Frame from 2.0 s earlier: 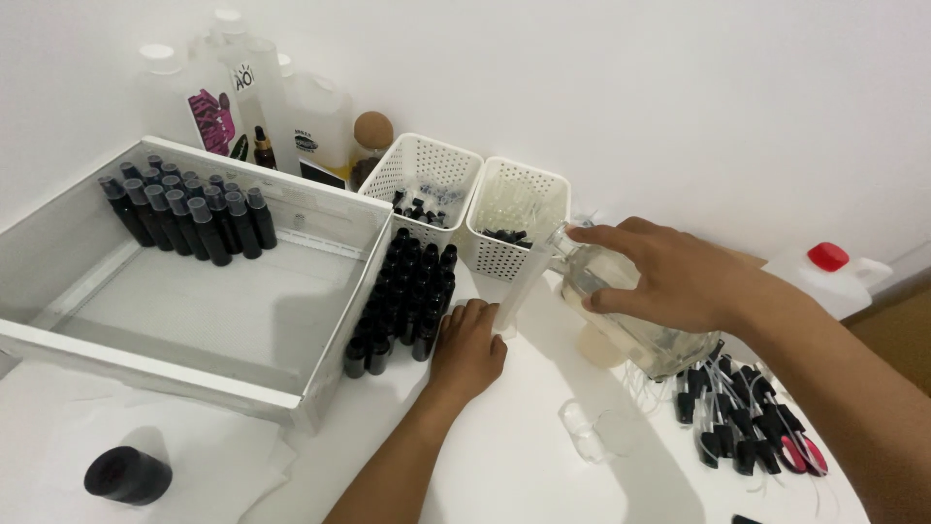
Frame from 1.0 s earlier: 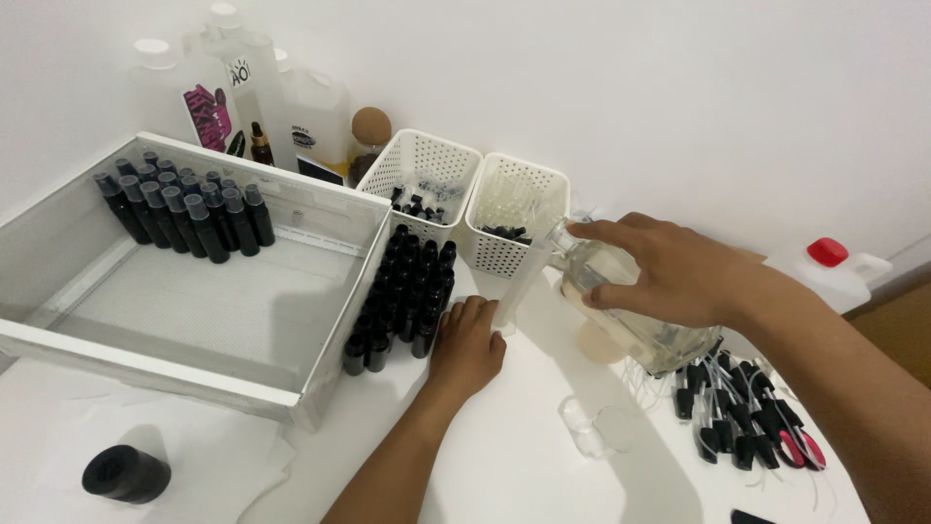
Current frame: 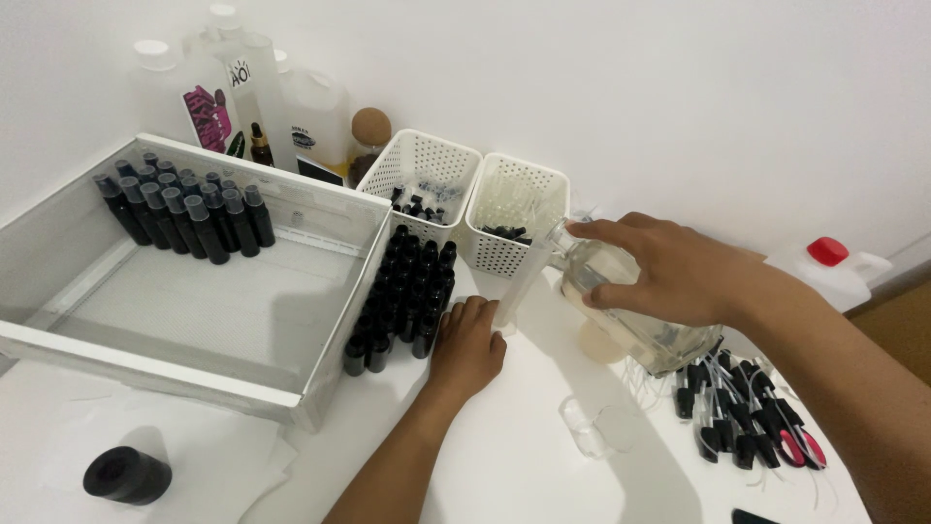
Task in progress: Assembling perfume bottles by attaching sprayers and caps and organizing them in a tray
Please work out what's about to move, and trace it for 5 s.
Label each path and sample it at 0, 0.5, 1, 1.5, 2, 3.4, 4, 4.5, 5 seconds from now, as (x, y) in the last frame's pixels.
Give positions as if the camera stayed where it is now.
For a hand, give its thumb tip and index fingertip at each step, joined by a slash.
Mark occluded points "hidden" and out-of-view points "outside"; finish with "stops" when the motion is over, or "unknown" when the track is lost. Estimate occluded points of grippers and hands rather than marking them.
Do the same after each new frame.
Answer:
clear glass bottle of yellowish liquid: (628, 297) (630, 297) (629, 296) (609, 307) (560, 303) (567, 298) stops
plastic squeeze wash bottle: (604, 339) (604, 339) (604, 339) (604, 339) (604, 339) (641, 308) (656, 342) stops
right hand: (586, 296)/(582, 235) (586, 295)/(584, 235) (586, 293)/(581, 236) (579, 311)/(580, 238) (547, 323)/(583, 259) (604, 324)/(655, 298) (632, 364)/(663, 304) (628, 361)/(656, 307) (642, 355)/(662, 302)

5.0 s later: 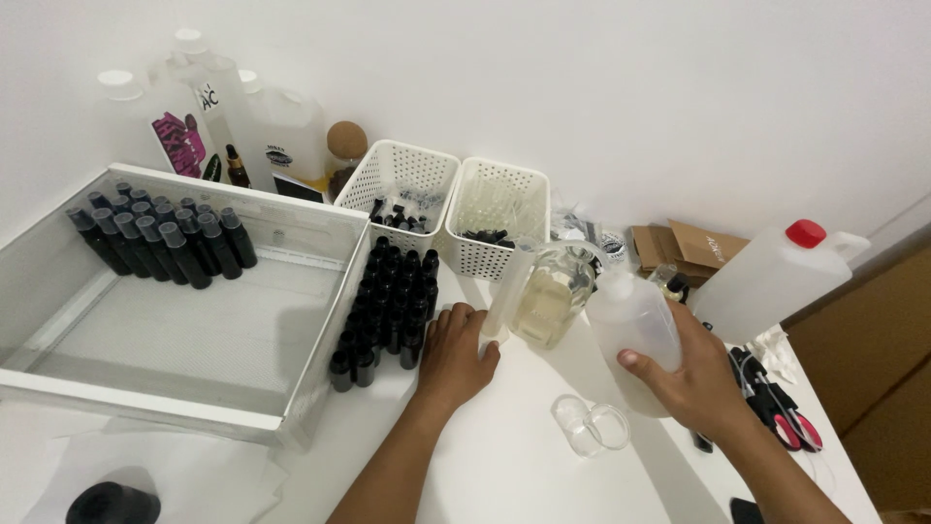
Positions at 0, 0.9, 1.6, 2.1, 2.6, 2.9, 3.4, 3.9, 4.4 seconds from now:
plastic squeeze wash bottle: (637, 341) (636, 341) (636, 341) (634, 341) (632, 341) (633, 341) (638, 315) (620, 306) (602, 322)
small clear glass beaker: (591, 425) (591, 425) (591, 425) (591, 425) (591, 425) (591, 425) (591, 425) (591, 425) (587, 400)
left hand: (492, 346)/(485, 322) (493, 345)/(485, 319) (493, 346)/(485, 318) (493, 346)/(485, 320) (493, 346)/(486, 323) (493, 346)/(485, 319) (493, 344)/(482, 308) (464, 314)/(471, 296) (512, 351)/(515, 332)
right hand: (628, 352)/(645, 296) (627, 352)/(644, 298) (627, 351)/(644, 300) (625, 352)/(640, 297) (621, 352)/(636, 299) (622, 352)/(636, 300) (629, 329)/(653, 293) (612, 326)/(677, 281) (585, 422)/(581, 381)

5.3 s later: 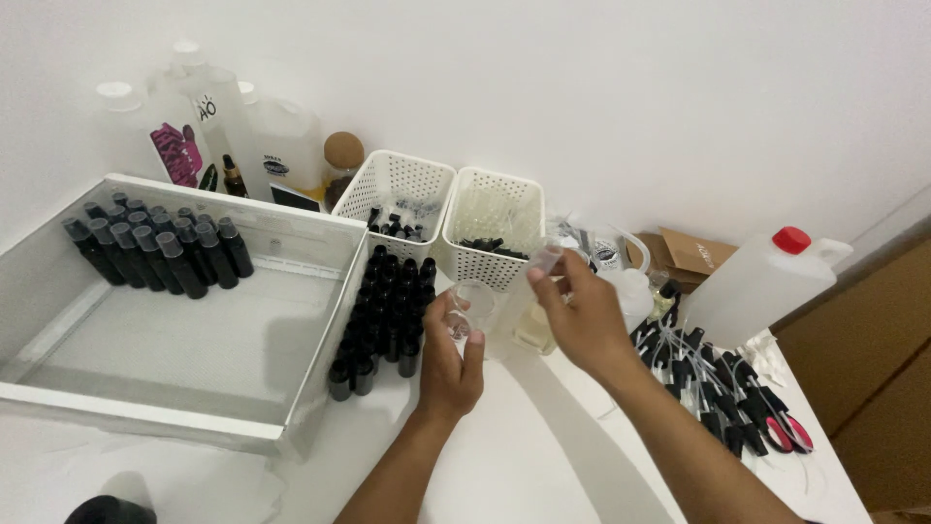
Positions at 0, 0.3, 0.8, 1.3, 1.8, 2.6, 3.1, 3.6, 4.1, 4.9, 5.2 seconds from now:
translucent measuring cylinder: (521, 298) (615, 315) (579, 306) (567, 298) (564, 293) (562, 292) (563, 290) stops
small clear glass beaker: (468, 311) (485, 312) (499, 316) stops
left hand: (471, 331)/(449, 292) (496, 333)/(468, 296) (509, 342)/(485, 309) (509, 340)/(486, 309) (511, 344)/(485, 312) stops
right hand: (537, 274)/(543, 256) (631, 274)/(604, 251) (578, 301)/(570, 279) (566, 298)/(554, 279) (563, 296)/(551, 279) (558, 297)/(551, 281) (561, 296)/(553, 279) stops

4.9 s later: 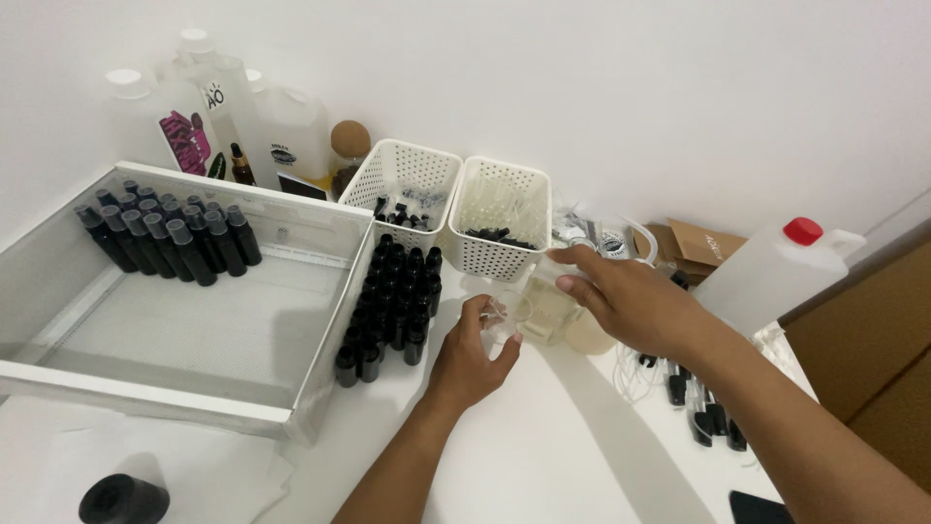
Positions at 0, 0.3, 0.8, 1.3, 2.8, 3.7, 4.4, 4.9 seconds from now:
translucent measuring cylinder: (567, 275) (566, 274) (567, 273) (568, 274) (537, 305) (557, 299) (513, 275) (513, 256)
left hand: (520, 338)/(492, 301) (518, 337)/(492, 301) (520, 339)/(492, 301) (519, 339)/(492, 302) (513, 338)/(494, 299) (500, 328)/(480, 294) (495, 333)/(476, 293) (519, 339)/(492, 295)
right hand: (564, 280)/(556, 264) (565, 279)/(555, 263) (566, 277)/(557, 264) (566, 279)/(558, 264) (547, 311)/(537, 300) (545, 308)/(541, 291) (524, 256)/(544, 218) (498, 334)/(516, 278)

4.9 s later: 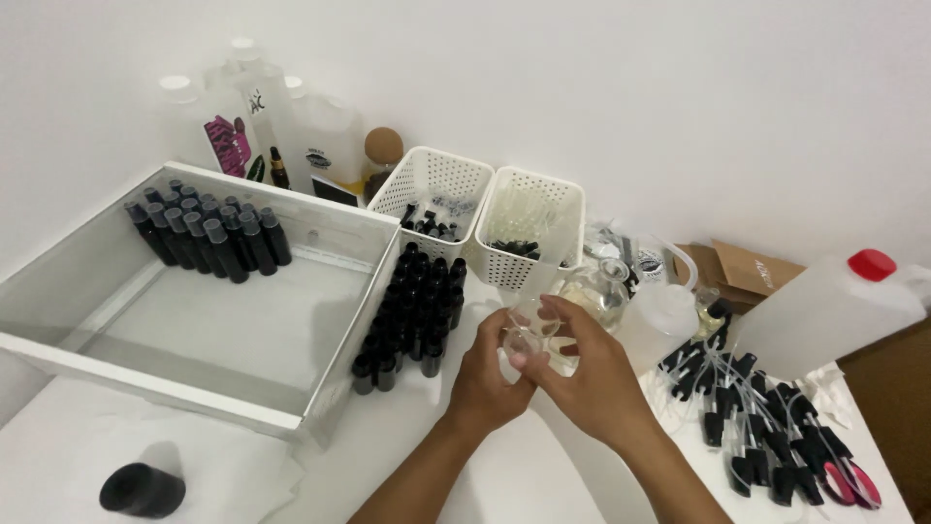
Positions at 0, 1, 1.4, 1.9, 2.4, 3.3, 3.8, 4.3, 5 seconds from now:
small clear glass beaker: (529, 329) (585, 307) (555, 323) (552, 323) (561, 316) (610, 227) (536, 177) (523, 188) (512, 184)
small black perfume bottle: (362, 376) (360, 395) (359, 404) (414, 313) (441, 233) (473, 223) (491, 224) stops
left hand: (542, 363)/(515, 313) (357, 403)/(351, 363) (366, 415)/(346, 406) (423, 316)/(430, 285) (452, 230)/(459, 201) (476, 233)/(477, 202) (492, 236)/(491, 202) stops
right hand: (518, 357)/(541, 298) (576, 328)/(592, 277) (550, 351)/(559, 293) (551, 347)/(561, 293) (555, 339)/(566, 290) (604, 250)/(624, 185) (538, 203)/(542, 145) (540, 210)/(523, 155) (530, 206)/(510, 152)

